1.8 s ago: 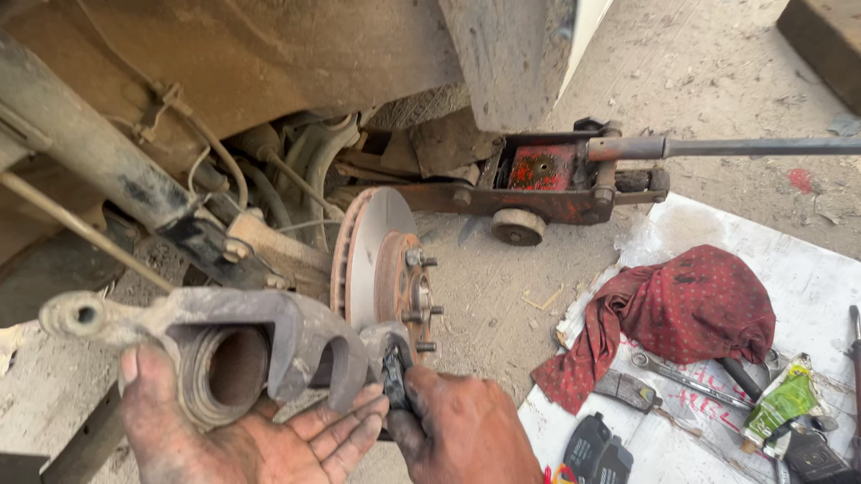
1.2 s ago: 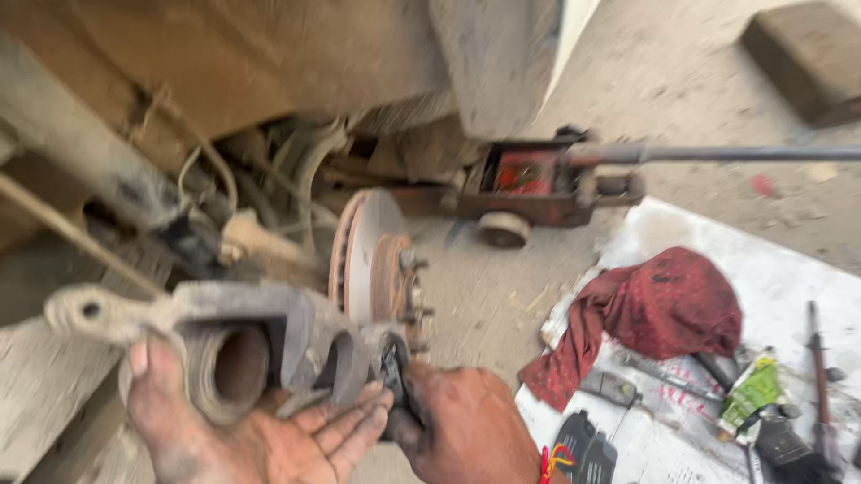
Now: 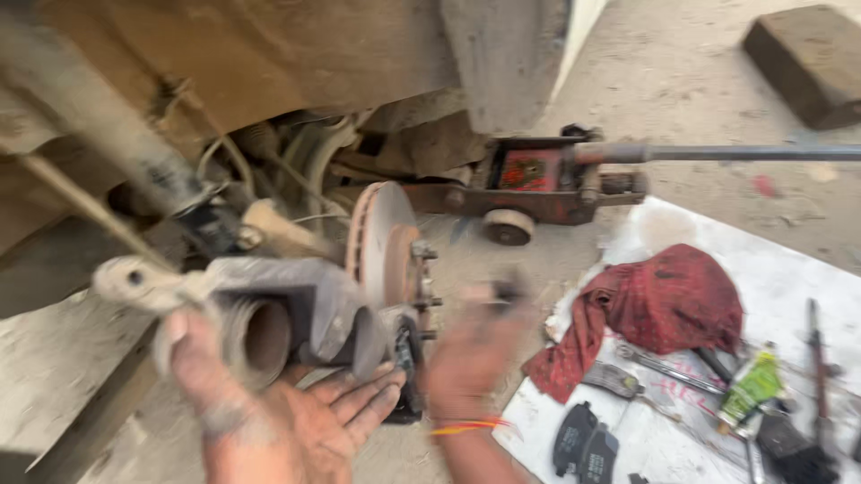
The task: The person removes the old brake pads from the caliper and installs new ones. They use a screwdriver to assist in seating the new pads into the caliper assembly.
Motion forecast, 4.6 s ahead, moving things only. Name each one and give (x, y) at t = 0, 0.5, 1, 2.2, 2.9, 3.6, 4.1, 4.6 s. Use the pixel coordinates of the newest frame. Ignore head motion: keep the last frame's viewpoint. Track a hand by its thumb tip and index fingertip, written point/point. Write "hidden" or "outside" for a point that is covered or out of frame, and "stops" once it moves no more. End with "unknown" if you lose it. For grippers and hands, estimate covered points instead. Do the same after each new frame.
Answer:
grey metal brake caliper: (269, 317) (264, 322) (260, 303) (328, 322) (276, 294) (274, 315) (249, 323) (263, 334)
red patterned rag: (655, 307) (655, 307) (655, 307) (655, 307) (655, 307) (630, 294) (842, 239) (820, 277)
green and yellow screwdriver: hidden hidden hidden hidden hidden hidden (628, 278) (647, 282)
dark metal rod tool: (495, 301) (458, 304) (447, 287) outside outside hidden hidden hidden
left hand: (178, 325)/(315, 342) (164, 328)/(323, 352) (202, 337)/(328, 371) (279, 360)/(374, 362) (247, 387)/(354, 391) (240, 386)/(353, 388) (214, 367)/(342, 396) (141, 346)/(333, 309)
right hand: (471, 292)/(491, 272) (454, 298)/(478, 276) (434, 287)/(455, 267) (828, 444)/(817, 429) outside (684, 262)/(682, 248) (753, 282)/(744, 256) (639, 301)/(623, 289)

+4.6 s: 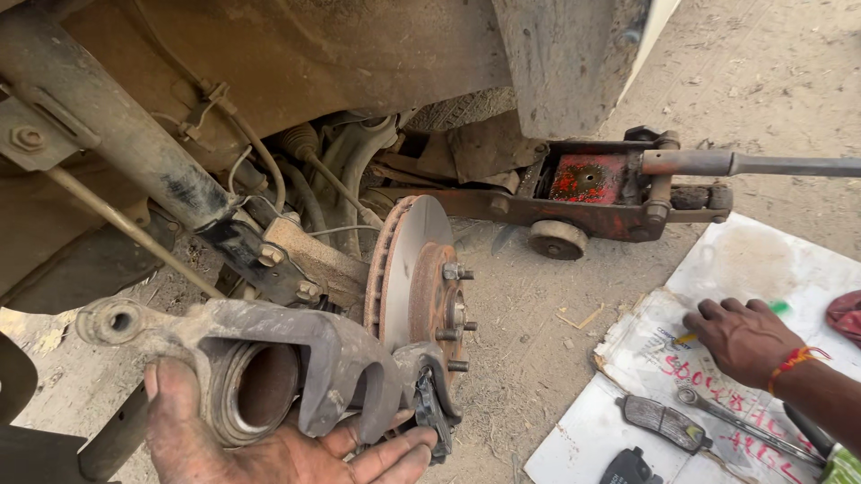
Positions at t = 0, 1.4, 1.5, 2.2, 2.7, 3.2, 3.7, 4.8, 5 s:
grey metal brake caliper: (276, 360) (194, 423) (201, 418) (207, 396) (220, 391) (236, 389) (278, 371) (203, 398) (203, 398)
green and yellow screwdriver: (727, 324) (590, 460) (584, 474) outside (597, 273) outside outside outside outside
black brake pad: (430, 410) (430, 410) (430, 410) (430, 410) (430, 410) (430, 410) (430, 410) (413, 416) (411, 415)
left hand: (151, 364)/(353, 338) (133, 379)/(319, 369) (143, 377)/(317, 368) (137, 368)/(312, 385) (123, 357)/(316, 366) (121, 359)/(316, 384) (174, 339)/(320, 405) (394, 426)/(361, 431) (385, 422)/(351, 432)
right hand: (713, 342)/(694, 324) (578, 449)/(547, 387) (565, 457)/(537, 396) (526, 463)/(519, 424) (587, 241)/(584, 228) (418, 461)/(438, 430) (419, 439)/(446, 444) (398, 467)/(429, 455) (400, 467)/(433, 459)

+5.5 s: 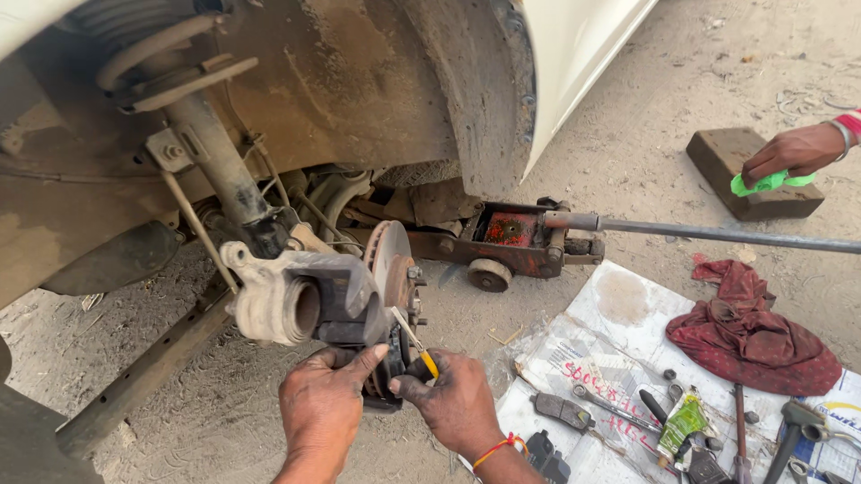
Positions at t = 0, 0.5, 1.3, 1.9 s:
green and yellow screwdriver: (430, 366) (424, 364) (434, 440) (418, 427)
black brake pad: (396, 360) (389, 352) (387, 337) (390, 350)
left hand: (382, 347)/(371, 366) (382, 346)/(385, 355) (400, 355)/(376, 353) (401, 353)/(375, 349)
right hand: (392, 385)/(414, 382) (386, 381)/(411, 371) (414, 402)/(410, 402) (410, 384)/(385, 381)

